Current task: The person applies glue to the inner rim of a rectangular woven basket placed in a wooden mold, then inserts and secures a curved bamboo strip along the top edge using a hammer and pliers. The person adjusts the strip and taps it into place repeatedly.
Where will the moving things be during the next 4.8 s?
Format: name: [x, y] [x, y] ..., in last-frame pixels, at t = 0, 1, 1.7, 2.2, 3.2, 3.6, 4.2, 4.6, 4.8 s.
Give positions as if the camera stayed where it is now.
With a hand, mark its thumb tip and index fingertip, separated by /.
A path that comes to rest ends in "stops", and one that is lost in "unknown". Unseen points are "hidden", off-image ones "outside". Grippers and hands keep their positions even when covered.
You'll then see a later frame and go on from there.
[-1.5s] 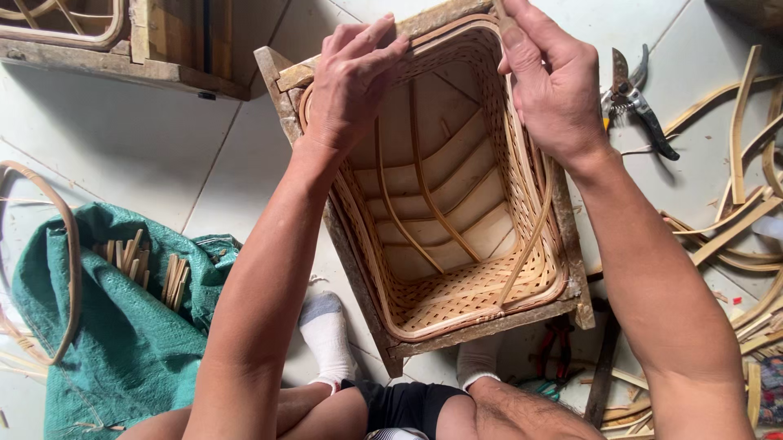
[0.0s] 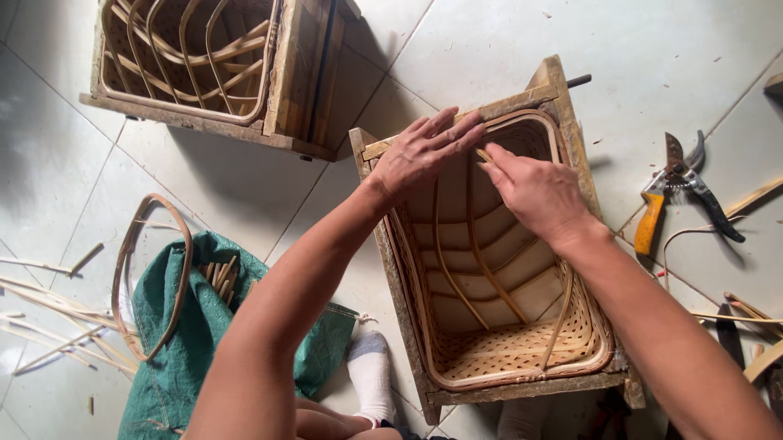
wooden mold with woven basket: [492, 251] [498, 253] [487, 234] [514, 239] [505, 232] [492, 222] [485, 233] [480, 225] [475, 231]
curved bamboo strip: [568, 271] [523, 172] stops
ball-peen hammer: outside outside outside [604, 385] [422, 237] [375, 209] [378, 134] [372, 160] [350, 172]
left hand: [448, 154]/[482, 125] [400, 179]/[373, 165] [368, 205]/[351, 192] [379, 229]/[359, 218] [386, 230]/[350, 188] [373, 215]/[335, 177] [391, 202]/[367, 190] stops
right hand: [490, 178]/[492, 158] [582, 359]/[580, 328] [648, 432]/[692, 427] [762, 400]/[757, 393] [424, 241]/[411, 255] [386, 219]/[398, 211] [405, 140]/[416, 122] [397, 175]/[397, 150] [372, 186]/[373, 161]

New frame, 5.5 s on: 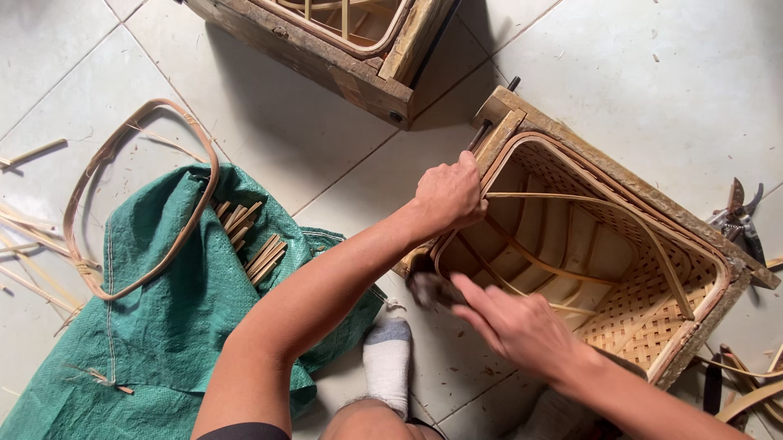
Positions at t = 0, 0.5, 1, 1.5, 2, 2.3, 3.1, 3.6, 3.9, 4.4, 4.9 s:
wooden mold with woven basket: [585, 257] [585, 278] [577, 281] [578, 273] [567, 279] [570, 283] [535, 262] [548, 260] [533, 270] [529, 275] [542, 278]
ball-peen hammer: [450, 296] [781, 410] outside outside outside outside outside stops
red-handled pliers: outside outside outside outside outside outside outside outside outside [725, 367] [709, 335]
left hand: [480, 198]/[458, 177] [522, 234]/[539, 179] [511, 369]/[538, 338] [507, 362]/[543, 339] [522, 389]/[551, 332] [674, 304]/[709, 271] [675, 285]/[666, 252] [686, 287]/[668, 256] [671, 281]/[654, 251] [667, 252]/[680, 243] [679, 253]/[686, 246]
right hand: [457, 313]/[454, 269] [737, 428]/[735, 400] outside outside outside outside outside outside outside [696, 375]/[657, 342] [675, 346]/[646, 319]

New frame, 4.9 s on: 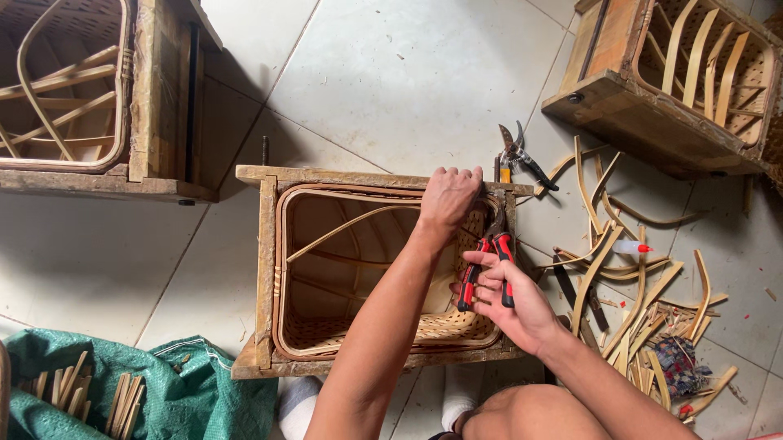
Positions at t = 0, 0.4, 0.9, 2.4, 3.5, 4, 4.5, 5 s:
wooden mold with woven basket: [385, 269] [385, 269] [383, 274] [391, 278] [402, 266] [421, 263] [387, 267] [380, 266]
curved bamboo strip: [385, 208] [385, 208] [385, 208] [400, 216] [409, 208] stops
red-handled pliers: [489, 257] [492, 256] [515, 280] [518, 349] [536, 323] [510, 307] [521, 320] [521, 320]
left hand: [467, 187]/[468, 179] [463, 190]/[467, 179] [453, 192]/[460, 179] [507, 253]/[496, 257] [418, 175]/[411, 174] [425, 201]/[430, 149] [382, 376]/[387, 320] [384, 374]/[382, 341]
right hand: [485, 272]/[464, 259] [496, 273]/[479, 269] [518, 296]/[491, 288] [527, 366]/[482, 351] [530, 349]/[528, 339] [515, 348]/[512, 324] [524, 330]/[530, 316] [438, 371]/[433, 332]

